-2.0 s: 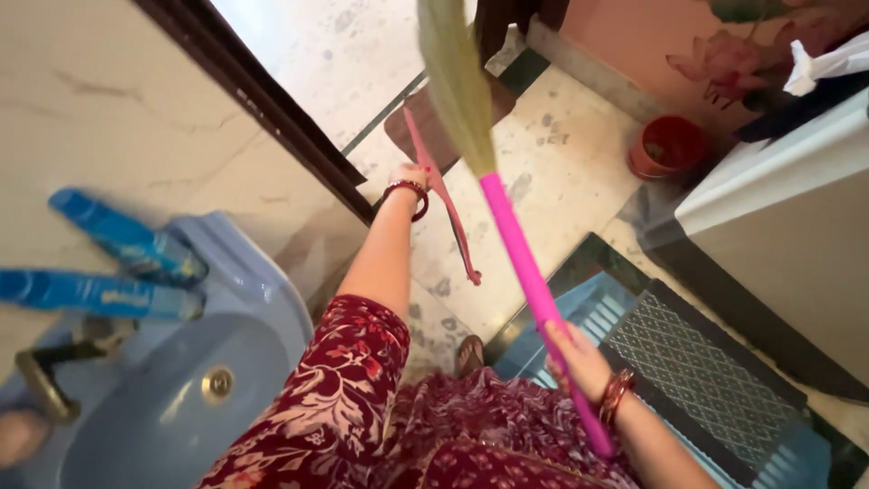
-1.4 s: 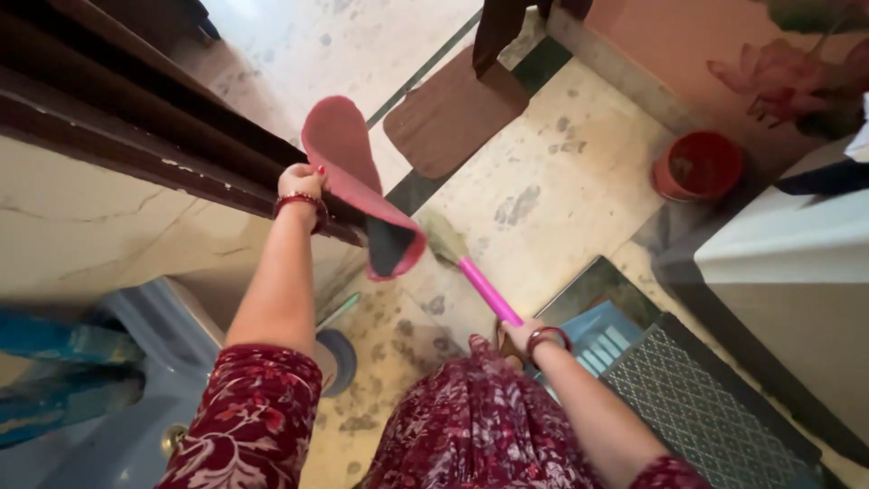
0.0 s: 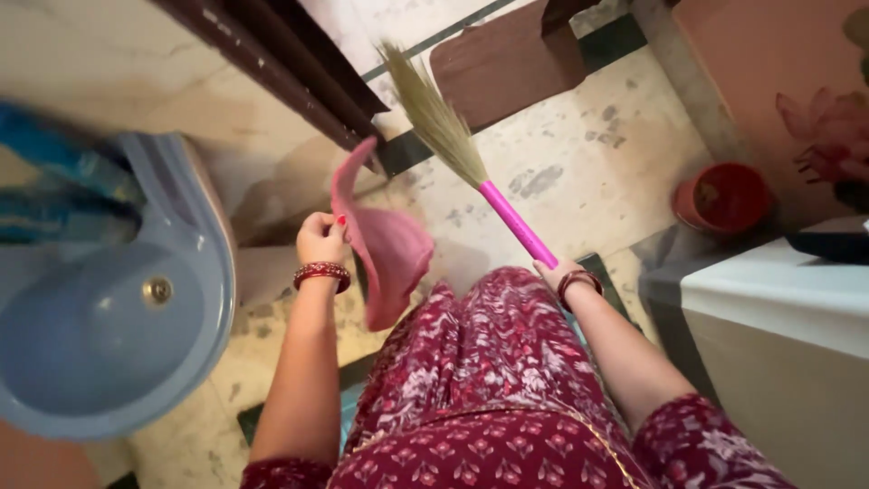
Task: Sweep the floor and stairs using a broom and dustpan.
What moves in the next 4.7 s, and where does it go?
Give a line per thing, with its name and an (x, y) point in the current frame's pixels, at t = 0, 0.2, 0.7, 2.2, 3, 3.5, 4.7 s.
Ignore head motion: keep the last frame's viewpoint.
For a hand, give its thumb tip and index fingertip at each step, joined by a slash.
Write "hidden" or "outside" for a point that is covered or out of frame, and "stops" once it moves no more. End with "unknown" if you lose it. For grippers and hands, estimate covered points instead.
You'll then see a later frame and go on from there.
grass broom with pink handle: (486, 189) (484, 196) (470, 266) outside outside outside outside
pink oval mat: (380, 242) (366, 250) (364, 282) (423, 420) (412, 426) stops
left hand: (342, 218)/(341, 225) (323, 261)/(319, 266) (304, 386)/(303, 392) outside outside outside outside
right hand: (534, 261)/(548, 263) (536, 271)/(551, 272) (536, 361)/(541, 329) outside outside outside outside

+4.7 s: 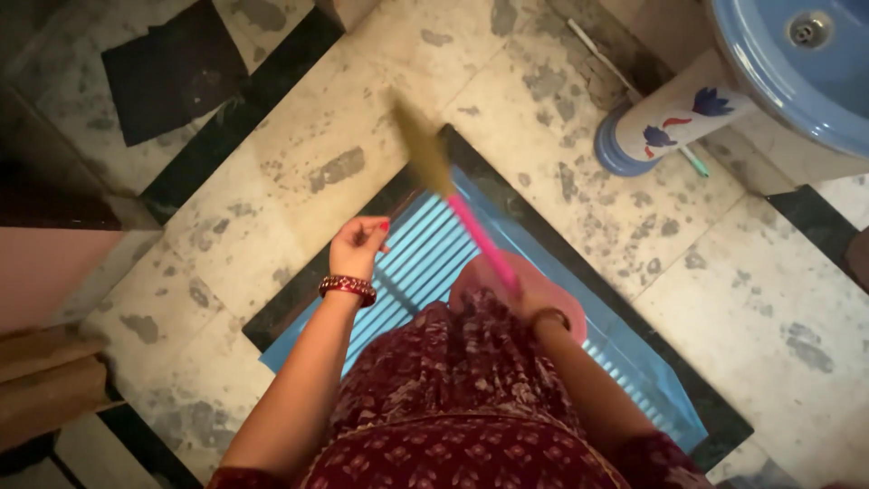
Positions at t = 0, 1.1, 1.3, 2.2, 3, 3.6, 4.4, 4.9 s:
grass broom with pink handle: (455, 201) (263, 236) (288, 232) (297, 186) (368, 109) (366, 48) outside (437, 58)
left hand: (385, 226)/(385, 223) (194, 143)/(196, 151) (194, 148)/(196, 155) (213, 144)/(214, 150) (187, 147)/(190, 155) (217, 72)/(217, 80) outside outside
right hand: (498, 279)/(509, 273) (335, 251)/(338, 231) (336, 246)/(349, 239) (363, 259)/(368, 236) (383, 170)/(392, 176) (362, 135)/(375, 137) (368, 14)/(368, 24) (370, 84)/(374, 103)

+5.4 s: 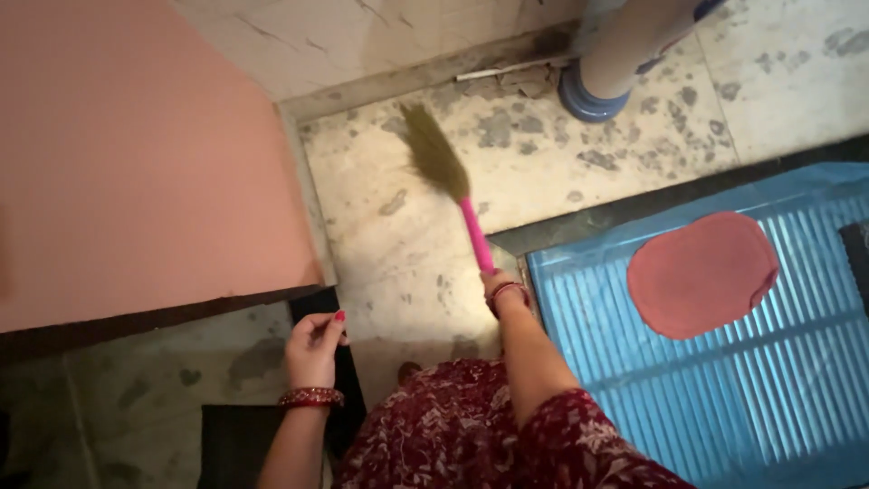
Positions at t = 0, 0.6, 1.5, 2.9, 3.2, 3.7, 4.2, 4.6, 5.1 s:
grass broom with pink handle: (466, 204) (484, 253) (611, 268) (651, 205) (714, 214) (643, 240) (718, 239) (633, 222) (721, 226)
left hand: (339, 317)/(338, 321) (360, 336)/(360, 338) (484, 288)/(478, 290) (598, 228)/(591, 233) (653, 219)/(643, 224) (675, 223)/(664, 228) (619, 212)/(607, 217) (607, 183)/(597, 185) (578, 156)/(571, 162)
right hand: (483, 271)/(484, 275) (516, 362)/(526, 348) (660, 343)/(665, 338) (660, 276)/(657, 283) (719, 285)/(714, 295) (705, 340)/(705, 321) (761, 303)/(761, 305) (719, 302)/(713, 301) (751, 298)/(753, 299)

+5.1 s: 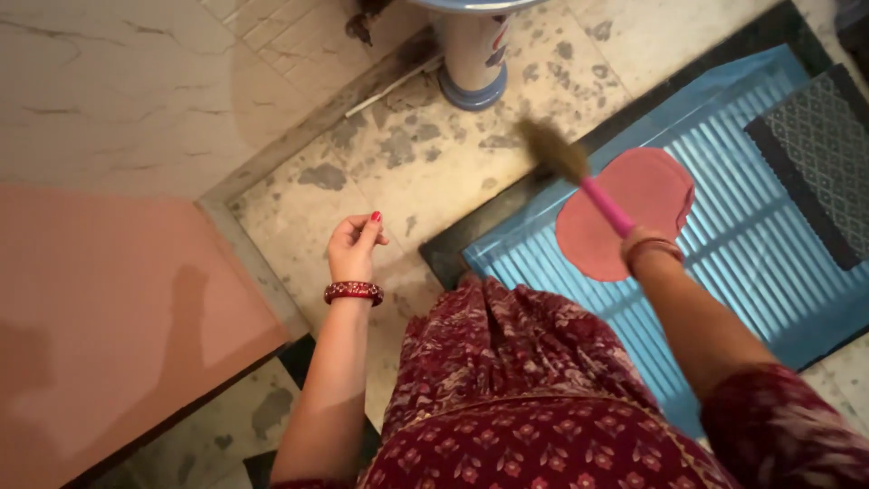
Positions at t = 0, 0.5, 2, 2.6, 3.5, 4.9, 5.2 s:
grass broom with pink handle: (588, 185) (564, 186) (502, 282) (499, 418) (605, 171) (650, 79) (683, 34)
left hand: (375, 216)/(376, 219) (394, 276)/(386, 264) outside (519, 483)/(507, 473) (511, 361)/(502, 350) (603, 82)/(597, 75) (660, 38)/(655, 29)
right hand: (627, 245)/(633, 243) (651, 277)/(656, 261) (580, 326)/(569, 303) (539, 397)/(541, 389) (645, 244)/(651, 237) (694, 145)/(695, 137) (728, 111)/(729, 95)

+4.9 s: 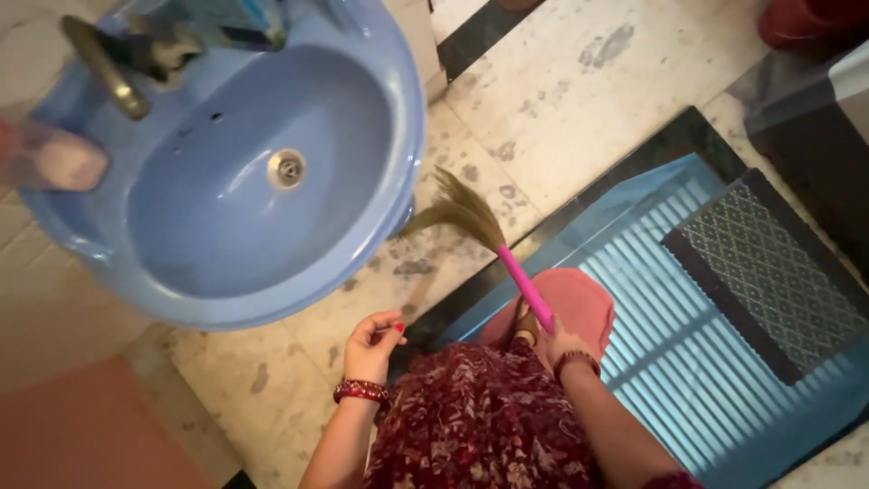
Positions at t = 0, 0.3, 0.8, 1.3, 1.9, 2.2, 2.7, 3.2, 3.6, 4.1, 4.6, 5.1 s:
grass broom with pink handle: (504, 253) (535, 204) (498, 195) (535, 155) (535, 143) (533, 136) (567, 126) (533, 257) (569, 179) (482, 339) (640, 209) (610, 205)
left hand: (399, 327)/(397, 314) (449, 282)/(447, 269) (476, 262)/(471, 250) (472, 259)/(467, 247) (475, 255)/(471, 242) (479, 258)/(476, 246) (484, 270)/(481, 257) (488, 289)/(485, 277) (452, 344)/(450, 332) (435, 358)/(433, 344) (451, 339)/(447, 328) (565, 249)/(559, 238)
right hand: (546, 329)/(554, 311) (582, 286)/(588, 264) (546, 240)/(547, 240) (571, 248)/(577, 227) (574, 200)/(578, 203) (577, 230)/(582, 206) (600, 216)/(607, 197) (585, 304)/(585, 300) (604, 265)/(612, 253) (549, 363)/(550, 356) (688, 241)/(692, 265) (703, 276)/(697, 251)

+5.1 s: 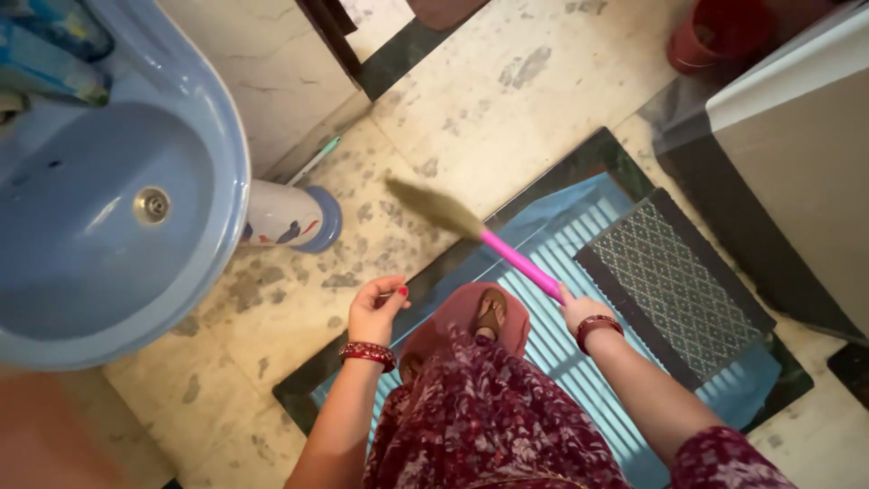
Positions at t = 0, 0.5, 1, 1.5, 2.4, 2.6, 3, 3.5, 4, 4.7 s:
grass broom with pink handle: (486, 236) (552, 155) (542, 226) (483, 96) (523, 83) (591, 111) (627, 105) (672, 42) outside outside
left hand: (403, 291)/(401, 279) (415, 262)/(414, 246) (437, 180)/(441, 167) (396, 111)/(398, 104) (392, 94)/(394, 88) (409, 74)/(414, 67) (467, 29)/(471, 25) outside outside (666, 18)/(690, 19)
right hand: (562, 306)/(562, 281) (613, 253)/(627, 253) (538, 292)/(541, 311) (488, 184)/(494, 204) (524, 172)/(534, 188) (552, 190)/(544, 215) (582, 155)/(565, 168) (654, 78)/(634, 82) outside outside

